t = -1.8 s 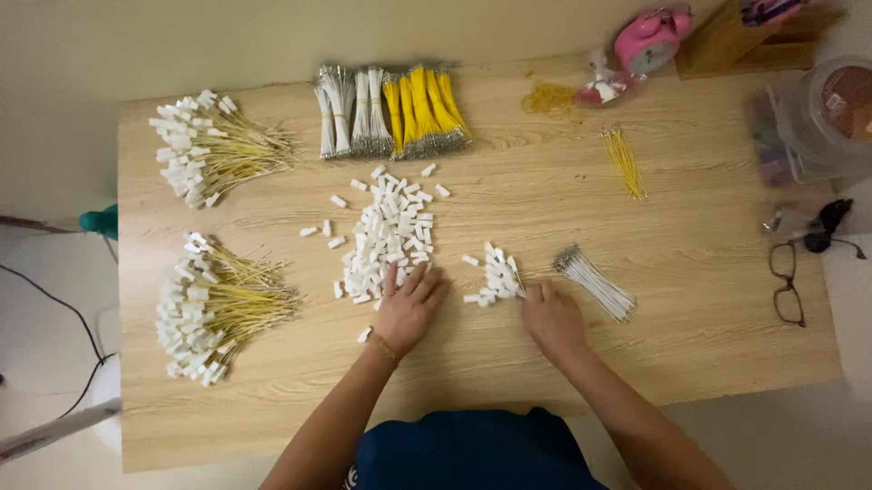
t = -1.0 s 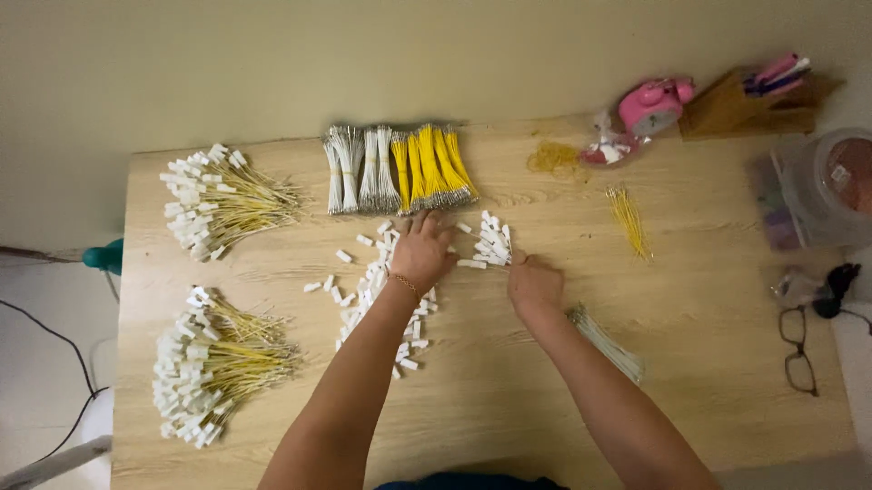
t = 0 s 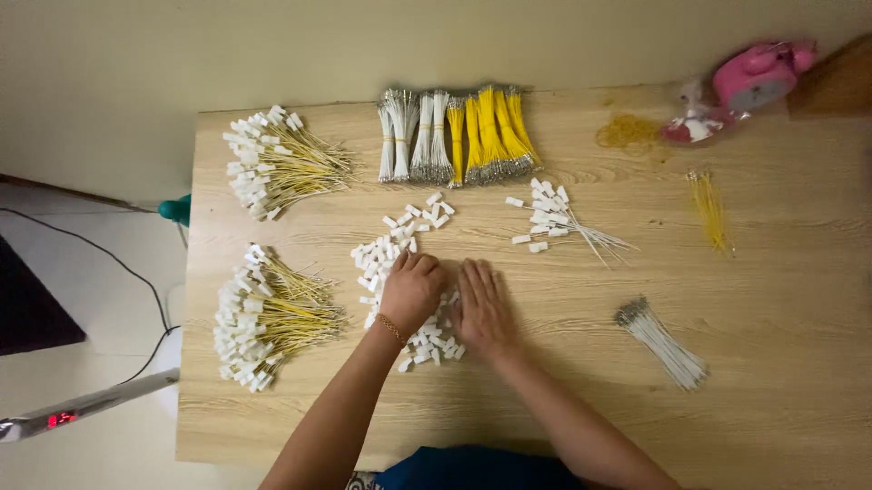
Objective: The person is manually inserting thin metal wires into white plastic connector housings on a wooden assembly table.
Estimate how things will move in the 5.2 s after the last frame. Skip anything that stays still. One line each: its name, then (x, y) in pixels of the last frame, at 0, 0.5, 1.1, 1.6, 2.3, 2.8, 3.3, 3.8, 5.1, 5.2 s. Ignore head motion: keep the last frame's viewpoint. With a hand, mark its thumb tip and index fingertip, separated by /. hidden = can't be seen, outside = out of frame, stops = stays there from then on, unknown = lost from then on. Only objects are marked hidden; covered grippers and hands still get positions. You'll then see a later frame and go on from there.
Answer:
pile of white connectors: (403, 279) (414, 310) (408, 294) (393, 277) stops
small bunch of white wires: hidden hidden hidden hidden hidden hidden (693, 310) (727, 316) (487, 368) (483, 368)
white plastic connector: hidden hidden hidden hidden hidden hidden (470, 370) (484, 360) (427, 353) (426, 353)
left hand: (444, 281)/(442, 275) (445, 233)/(439, 216) (451, 245)/(446, 239) (441, 292)/(446, 277) (455, 349)/(463, 334) (498, 340)/(498, 331) (447, 335)/(449, 326) (482, 366)/(485, 358) (425, 351)/(433, 329) (426, 353)/(432, 323)
right hand: (453, 300)/(459, 265) (450, 276)/(466, 240) (439, 285)/(448, 258) (648, 324)/(672, 307) (699, 323)/(708, 324) (679, 326)/(680, 315) (700, 321)/(693, 307) (704, 318)/(714, 316) (467, 377)/(469, 374) (460, 379)/(465, 372)

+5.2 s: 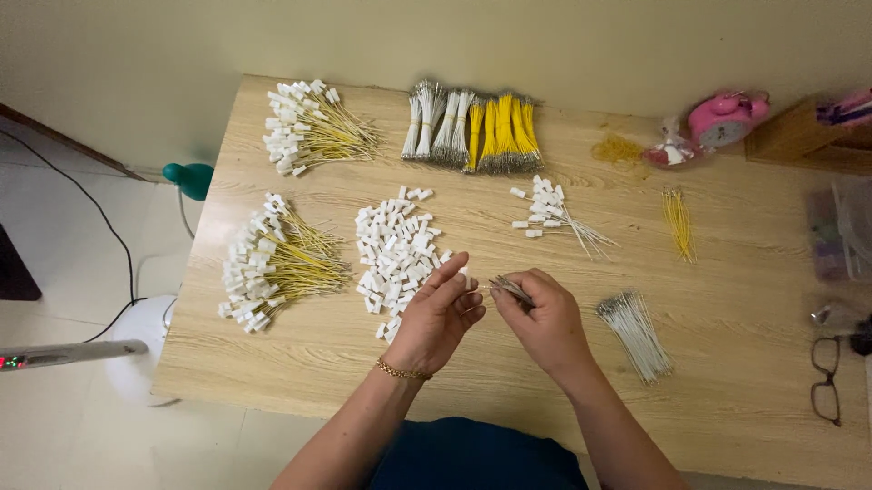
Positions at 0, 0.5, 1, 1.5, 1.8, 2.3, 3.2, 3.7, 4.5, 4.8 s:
small bunch of white wires: (514, 289) (498, 288) (500, 289) (500, 283) (495, 285) (550, 260) (509, 271) (500, 285) stops
white plastic connector: (465, 274) (462, 277) (461, 279) (468, 278) (470, 280) (475, 288) (482, 277) stops
white plastic connector: hidden hidden hidden hidden hidden hidden hidden (464, 267) (470, 277) (478, 279)
left hand: (461, 277)/(465, 258) (458, 279)/(456, 267) (466, 282)/(461, 270) (475, 281)/(467, 268) (480, 282)/(473, 271) (472, 294)/(468, 280) (451, 251)/(439, 246) (453, 264)/(456, 259) (459, 265)/(460, 268) (470, 270)/(468, 273)
right hand: (493, 296)/(496, 292) (487, 295)/(492, 295) (488, 296)/(494, 294) (491, 292)/(495, 291) (490, 293)/(494, 290) (550, 265)/(546, 267) (494, 282)/(494, 277) (488, 291)/(490, 290) stops

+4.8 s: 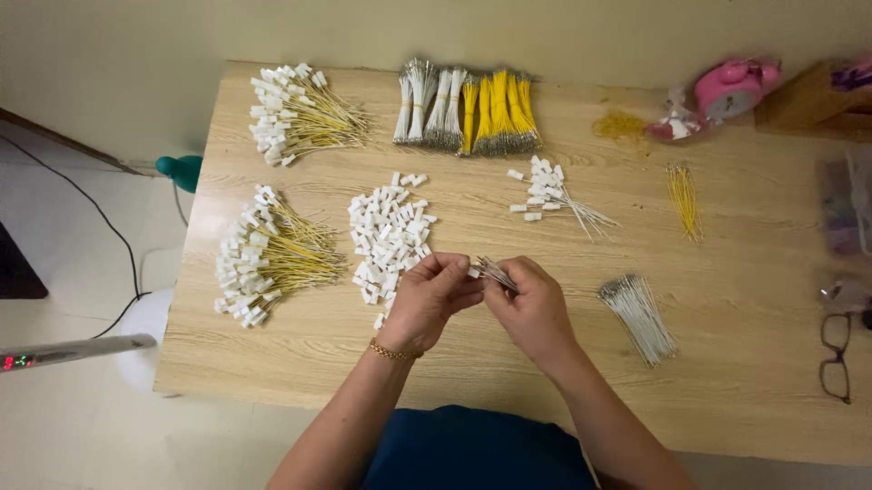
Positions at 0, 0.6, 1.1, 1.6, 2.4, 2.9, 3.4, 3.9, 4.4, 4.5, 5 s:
small bunch of white wires: (497, 275) (532, 258) (529, 248) (509, 259) (493, 282) (489, 274) (491, 271) (588, 281) (529, 278) (518, 274) (504, 251)
white plastic connector: hidden hidden hidden (442, 266) (453, 280) (459, 277) (472, 270) (480, 280) (486, 288) stops
left hand: (462, 260)/(461, 264) (485, 254)/(480, 254) (451, 260)/(443, 250) (459, 263)/(458, 250) (447, 286)/(447, 270) (443, 276)/(448, 269) (463, 271)/(464, 265) (491, 298)/(488, 291) (439, 267)/(429, 258) (438, 265)/(429, 258) (452, 253)/(452, 239)
right hand: (485, 284)/(488, 281) (528, 261)/(519, 264) (516, 264)/(516, 260) (493, 270)/(491, 262) (478, 292)/(481, 291) (481, 289)/(479, 288) (483, 284)/(482, 280) (580, 288)/(571, 281) (512, 289)/(514, 284) (503, 289)/(503, 283) (480, 270)/(481, 263)

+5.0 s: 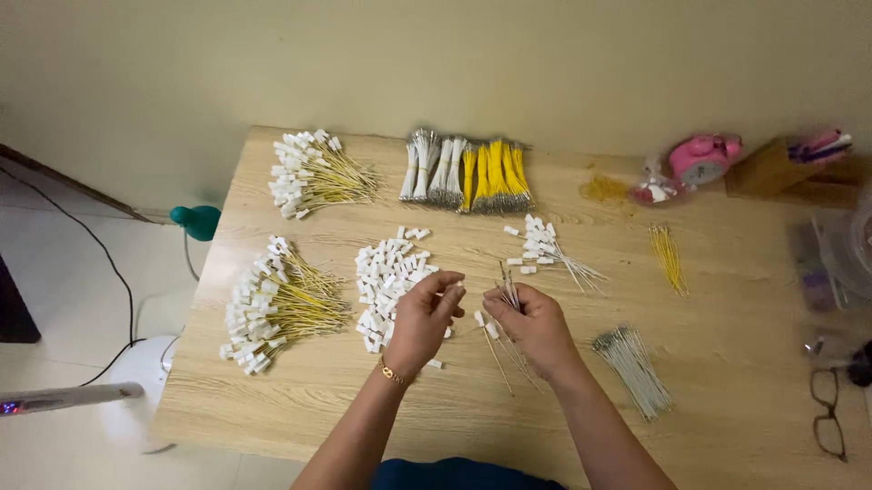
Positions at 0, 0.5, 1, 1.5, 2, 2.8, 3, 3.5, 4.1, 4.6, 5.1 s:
small bunch of white wires: (510, 290) (499, 286) (502, 291) (497, 300) (507, 295) (499, 305) (495, 305) (502, 319) (498, 293) (488, 289) (498, 299)
white plastic connector: (459, 284) (457, 288) (455, 291) (460, 298) (462, 296) (472, 301) (470, 302) (484, 310) stops
white plastic connector: hidden hidden hidden hidden hidden hidden hidden hidden hidden (472, 296) (455, 286)
left hand: (461, 291)/(461, 279) (460, 291)/(467, 277) (459, 302)/(457, 281) (459, 305)/(465, 286) (460, 302)/(466, 284) (474, 303)/(477, 291) (474, 305)/(476, 296) (452, 333)/(445, 328) (459, 292)/(462, 276) (465, 288)/(470, 292) (443, 281)/(451, 271)
right hand: (488, 307)/(488, 300) (494, 297)/(487, 291) (491, 306)/(483, 298) (487, 311)/(484, 309) (499, 311)/(496, 307) (491, 314)/(494, 313) (492, 312)/(494, 311) (500, 327)/(499, 325) (499, 306)/(493, 311) (490, 299)/(481, 298) (487, 310)/(485, 309)

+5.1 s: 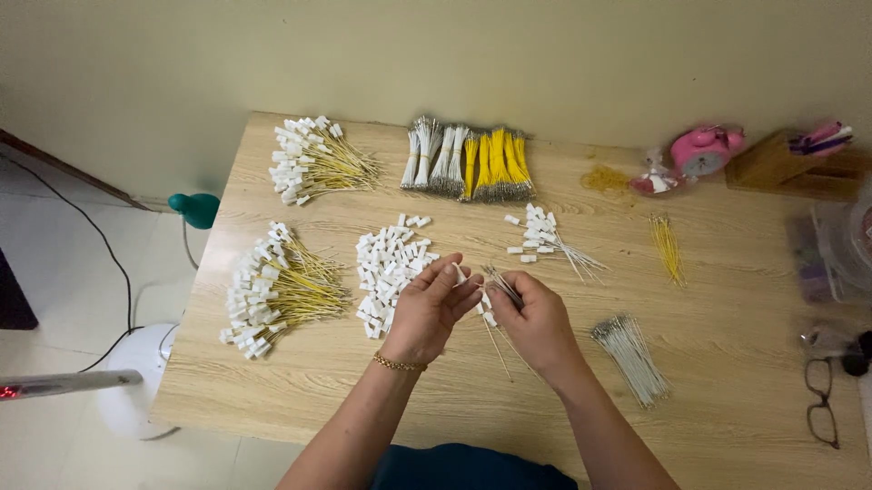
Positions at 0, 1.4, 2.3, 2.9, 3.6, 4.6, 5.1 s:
small bunch of white wires: (503, 284) (506, 284) (504, 307) (500, 281) (502, 271) (512, 271) (512, 277)
white plastic connector: (459, 274) (477, 284) (490, 298) (490, 298) hidden hidden hidden
left hand: (448, 267)/(456, 258) (465, 272)/(467, 269) (440, 336)/(441, 325) (456, 287)/(457, 278) (460, 268)/(465, 267) (459, 272)/(465, 252) (448, 266)/(465, 258)
right hand: (492, 295)/(489, 295) (500, 297)/(499, 293) (502, 316)/(501, 318) (496, 292)/(498, 290) (485, 286)/(483, 280) (496, 276)/(495, 273) (497, 282)/(495, 279)

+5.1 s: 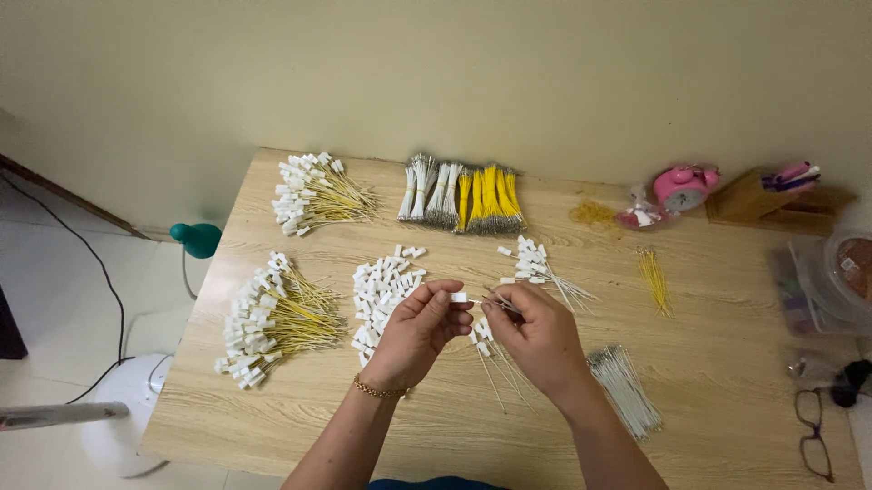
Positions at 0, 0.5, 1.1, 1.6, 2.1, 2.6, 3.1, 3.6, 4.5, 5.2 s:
small bunch of white wires: (503, 304) (501, 305) (491, 311) (500, 339) (505, 331) (490, 304) (485, 316) (485, 317) (493, 330) (484, 312)
white plastic connector: (459, 297) (459, 298) (469, 305) (472, 329) (479, 324) hidden hidden hidden hidden hidden
white plastic connector: hidden hidden hidden hidden hidden (442, 302) (455, 305) (465, 311) (473, 328) (473, 328)
left hand: (442, 292)/(458, 284) (440, 291)/(456, 286) (452, 298)/(463, 294) (466, 333)/(463, 324) (431, 329)/(426, 323) (448, 308)/(445, 285) (440, 299)/(449, 295) (455, 306)/(459, 304) (430, 322)/(426, 313) (449, 334)/(435, 328)
right hand: (488, 308)/(486, 305) (490, 313)/(487, 309) (487, 315)/(486, 319) (495, 346)/(495, 346) (501, 331)/(495, 333) (482, 316)/(478, 313) (480, 324)/(481, 320) (482, 324)/(476, 319) (490, 336)/(490, 338) (486, 321)/(483, 319)

